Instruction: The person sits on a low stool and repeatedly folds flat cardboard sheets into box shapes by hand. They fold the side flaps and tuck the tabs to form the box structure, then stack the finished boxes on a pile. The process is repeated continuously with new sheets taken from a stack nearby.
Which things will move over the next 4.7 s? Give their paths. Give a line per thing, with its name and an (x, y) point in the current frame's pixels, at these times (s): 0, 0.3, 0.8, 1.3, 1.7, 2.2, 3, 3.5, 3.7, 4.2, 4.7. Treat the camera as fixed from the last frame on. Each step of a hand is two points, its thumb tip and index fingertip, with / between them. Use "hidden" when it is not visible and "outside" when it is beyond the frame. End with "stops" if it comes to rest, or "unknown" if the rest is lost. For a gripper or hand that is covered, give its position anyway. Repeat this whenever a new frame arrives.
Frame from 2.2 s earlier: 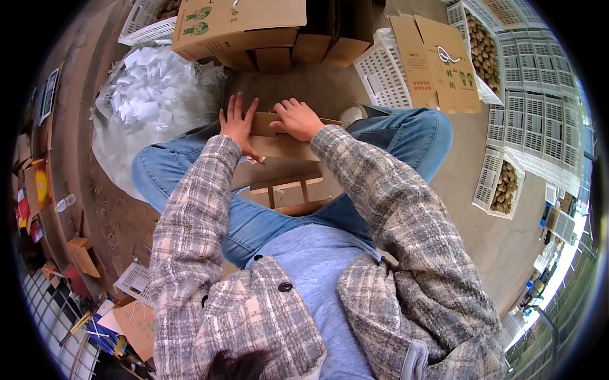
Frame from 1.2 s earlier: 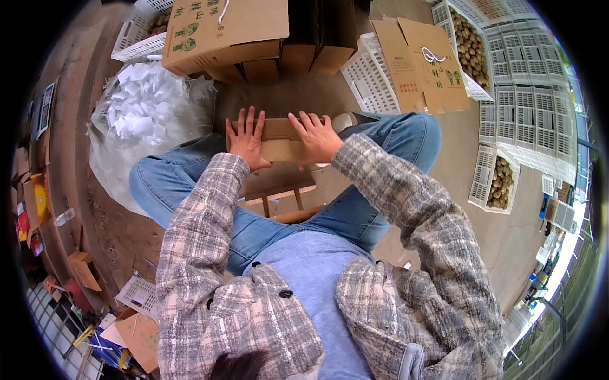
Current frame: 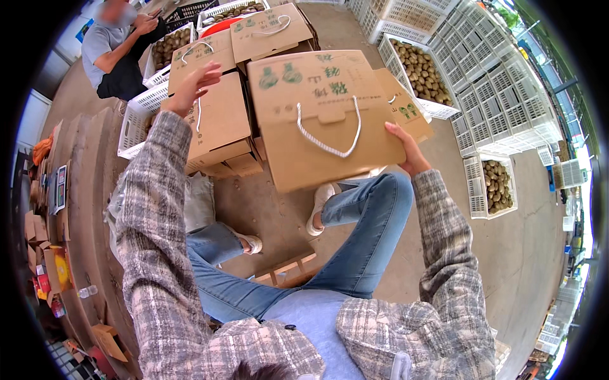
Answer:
brown cardboard gift box with rope handle: (324, 119) (299, 99) stops
brown cardboard gift box with rope handle: (403, 106) (403, 106) (403, 106) (384, 114) (387, 110) (397, 110) (451, 224) (286, 265) (295, 241) (296, 216) (294, 216)
left hand: (209, 68)/(221, 72) (171, 135)/(169, 132) (184, 168)/(179, 158) (240, 202)/(235, 187) (235, 212)/(229, 196) (247, 213)/(241, 196) (315, 234)/(317, 193) (291, 299)/(286, 248) (284, 288)/(282, 255) (270, 233)/(269, 225) (258, 221)/(259, 217)
right hand: (386, 124)/(377, 119) (347, 96)/(343, 96) (356, 96)/(356, 100) (391, 153)/(389, 160) (396, 145)/(395, 148) (409, 136)/(406, 140) (515, 218)/(510, 234) (292, 244)/(304, 249) (284, 255)/(299, 259) (271, 221)/(280, 223) (284, 220)/(284, 216)

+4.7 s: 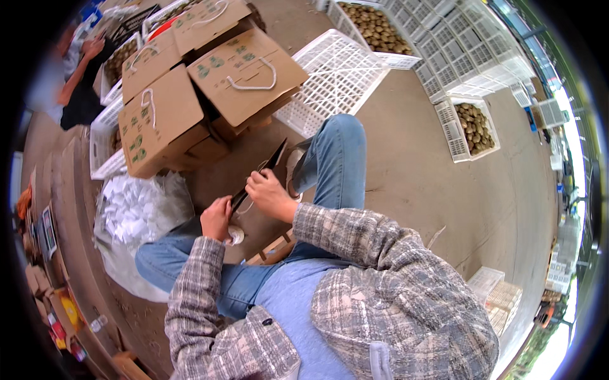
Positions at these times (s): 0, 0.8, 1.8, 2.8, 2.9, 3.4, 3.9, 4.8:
brown cardboard gift box with rope handle: (252, 182) (242, 185) (243, 205) (241, 208) (238, 208) (243, 201) (255, 208) (253, 208)
left hand: (230, 202)/(230, 197) (200, 173)/(200, 176) (212, 191)/(209, 185) (207, 198)/(213, 188) (199, 204)/(209, 189) (214, 199)/(211, 195) (229, 207)/(216, 201) (232, 209)/(209, 194)
right hand: (254, 194)/(254, 190) (251, 201)/(264, 198) (267, 189)/(266, 188) (279, 209)/(269, 195) (277, 207)/(267, 193) (265, 207)/(265, 192) (257, 234)/(263, 208) (256, 230)/(265, 208)

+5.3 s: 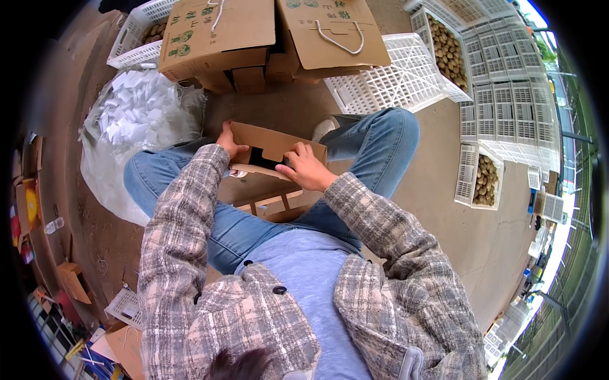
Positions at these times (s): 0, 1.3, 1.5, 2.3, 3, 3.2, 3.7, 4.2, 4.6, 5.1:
brown cardboard gift box with rope handle: (271, 154) (274, 155) (274, 155) (274, 124) (278, 143) (280, 149) (278, 147) (276, 144) (280, 130) (233, 97)
left hand: (245, 148)/(231, 121) (254, 162)/(227, 124) (254, 162)/(228, 124) (244, 138)/(237, 131) (255, 138)/(236, 143) (258, 145)/(237, 145) (258, 149)/(233, 145) (254, 153)/(225, 136) (258, 156)/(261, 108) (153, 117)/(169, 110)
right hand: (279, 169)/(286, 155) (299, 162)/(319, 140) (299, 160)/(318, 138) (307, 117)/(305, 120) (297, 139)/(322, 128) (296, 143)/(326, 134) (296, 145)/(325, 134) (301, 133)/(322, 128) (310, 118)/(319, 119) (349, 107)/(334, 98)

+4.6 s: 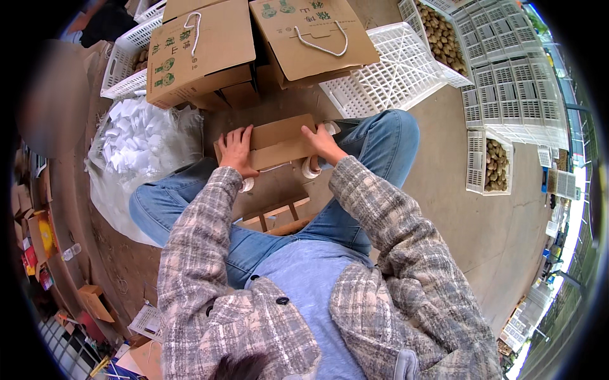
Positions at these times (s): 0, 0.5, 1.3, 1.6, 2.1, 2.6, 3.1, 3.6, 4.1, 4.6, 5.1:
brown cardboard gift box with rope handle: (274, 143) (219, 121) (335, 20) (322, 11) (311, 16) stops
left hand: (256, 172)/(251, 125) (145, 156)/(160, 144) (199, 118)/(224, 112) (214, 133)/(234, 128) (225, 115)/(242, 111) (225, 56)/(234, 77) (187, 81)/(204, 92) (169, 128)/(185, 136) (207, 59)/(213, 68) (373, 129)/(370, 136) (352, 107)/(342, 112)
right hand: (302, 127)/(313, 125) (331, 117)/(318, 108) (356, 56)/(345, 48) (313, 36)/(304, 33) (341, 43)/(330, 52) outside outside outside (355, 6)/(356, 11) (419, 120)/(420, 124) (423, 80)/(428, 79)

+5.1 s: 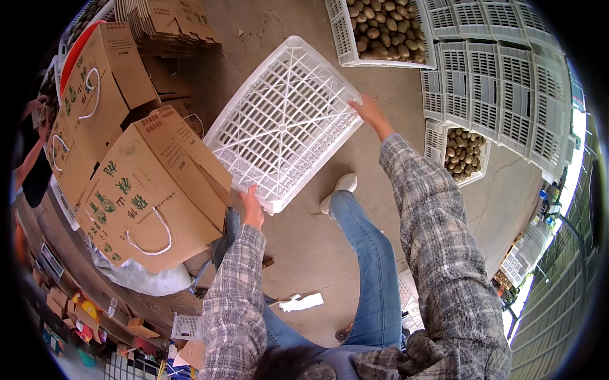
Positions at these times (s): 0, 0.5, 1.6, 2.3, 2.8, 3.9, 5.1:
empty white plastic crate: (284, 123) (343, 146) (421, 117) stops
bundle of flat cardboard sheets: (171, 24) (171, 24) (171, 24) (171, 24) (181, 6) outside (332, 122)
left hand: (255, 184)/(250, 184) (298, 198)/(290, 195) (235, 271)/(232, 263) (153, 148)/(149, 141) (157, 47)/(126, 57) (189, 28)/(209, 38) (338, 200)/(360, 185)
right hand: (348, 103)/(360, 92) (405, 138)/(411, 135) (350, 159)/(348, 152) (139, 9)/outside (136, 17)/outside outside (337, 130)/(384, 100)

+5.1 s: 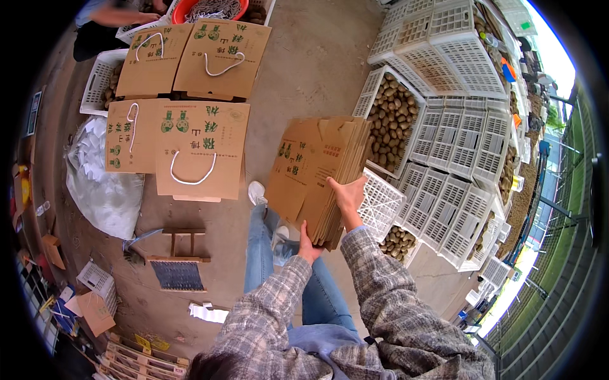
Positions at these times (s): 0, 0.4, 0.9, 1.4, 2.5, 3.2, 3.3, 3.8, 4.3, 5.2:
bundle of flat cardboard sheets: (319, 176) (309, 208) (309, 219) (312, 216) (305, 225) (312, 225) stops
low wooden folding stool: (178, 263) (178, 263) (178, 263) (183, 271) (206, 295) (206, 280) stops
flat printed cardboard sheet: hidden hidden hidden hidden hidden (207, 243) (205, 247) (207, 261) (206, 243) (175, 220)
flat printed cardboard sheet: hidden hidden hidden hidden hidden (303, 225) (303, 225) (303, 225) (303, 225) (292, 211)
left hand: (303, 220)/(318, 219) (298, 248)/(311, 247) (235, 248)/(232, 242) (197, 279)/(191, 269) (191, 297)/(189, 285) (184, 246)/(175, 230) (180, 226)/(168, 212) (173, 237)/(171, 227) (175, 210)/(175, 204) (149, 217)/(143, 211)
right hand: (330, 177)/(358, 175) (315, 220)/(338, 216) (312, 229)/(333, 225) (316, 230)/(337, 223) (297, 247)/(304, 244) (231, 252)/(235, 248) (231, 256)/(235, 253) (234, 269)/(232, 265) (226, 254)/(224, 242) (297, 228)/(302, 222)

